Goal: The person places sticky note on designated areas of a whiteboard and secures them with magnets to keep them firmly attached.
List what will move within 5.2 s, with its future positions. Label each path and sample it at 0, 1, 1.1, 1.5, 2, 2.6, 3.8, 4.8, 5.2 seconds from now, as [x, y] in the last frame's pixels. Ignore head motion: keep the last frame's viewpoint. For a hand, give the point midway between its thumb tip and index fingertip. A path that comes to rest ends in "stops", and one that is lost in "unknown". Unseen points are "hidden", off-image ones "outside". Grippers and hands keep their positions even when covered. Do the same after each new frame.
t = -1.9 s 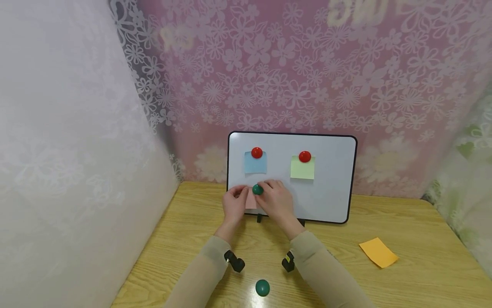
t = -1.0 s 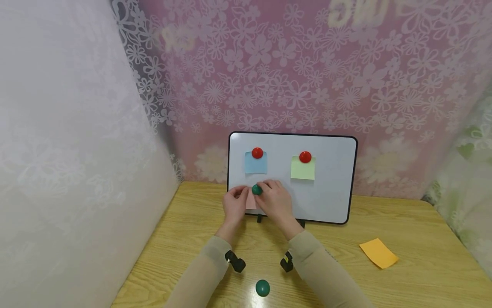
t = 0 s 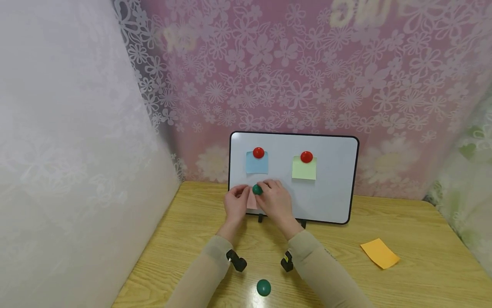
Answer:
left hand: [254, 186] [254, 186] [254, 186] [254, 186] [251, 187] [251, 190] [263, 205] [276, 229] [279, 237]
right hand: [262, 189] [262, 189] [262, 188] [262, 189] [266, 191] [280, 200] [296, 215] [325, 226] [339, 229]

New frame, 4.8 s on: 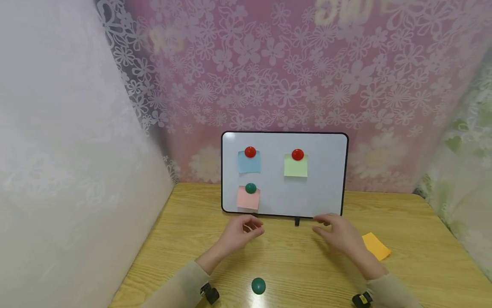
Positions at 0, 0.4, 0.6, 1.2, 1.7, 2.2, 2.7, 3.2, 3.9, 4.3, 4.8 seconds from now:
left hand: [268, 227] [272, 235] [273, 240] [275, 252] [276, 271] [274, 288] [271, 291] [271, 291] [269, 291] [269, 290] [270, 284]
right hand: [317, 223] [331, 225] [340, 226] [361, 233] [385, 239] [388, 250] [388, 252] [387, 250] [386, 251] [385, 248] [385, 245]

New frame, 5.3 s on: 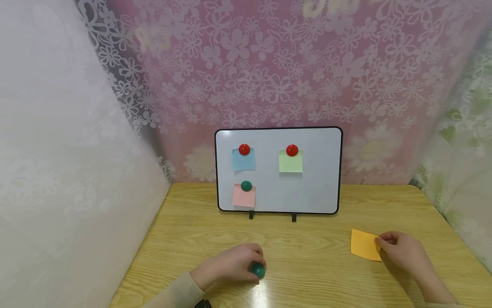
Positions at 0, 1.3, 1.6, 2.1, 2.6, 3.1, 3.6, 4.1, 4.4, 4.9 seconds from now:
orange sticky note: [366, 245] [365, 244] [363, 244] [351, 237] [328, 229] [312, 222] [302, 208] [294, 200] stops
green round magnet: [258, 271] [258, 267] [257, 267] [261, 260] [267, 248] [274, 234] [282, 218] [287, 200] [289, 194] [291, 190]
left hand: [268, 274] [266, 271] [265, 270] [270, 261] [274, 249] [281, 236] [288, 219] [293, 200] [294, 195] [296, 190]
right hand: [381, 237] [379, 236] [377, 235] [367, 230] [344, 222] [325, 214] [315, 202] [306, 192] stops

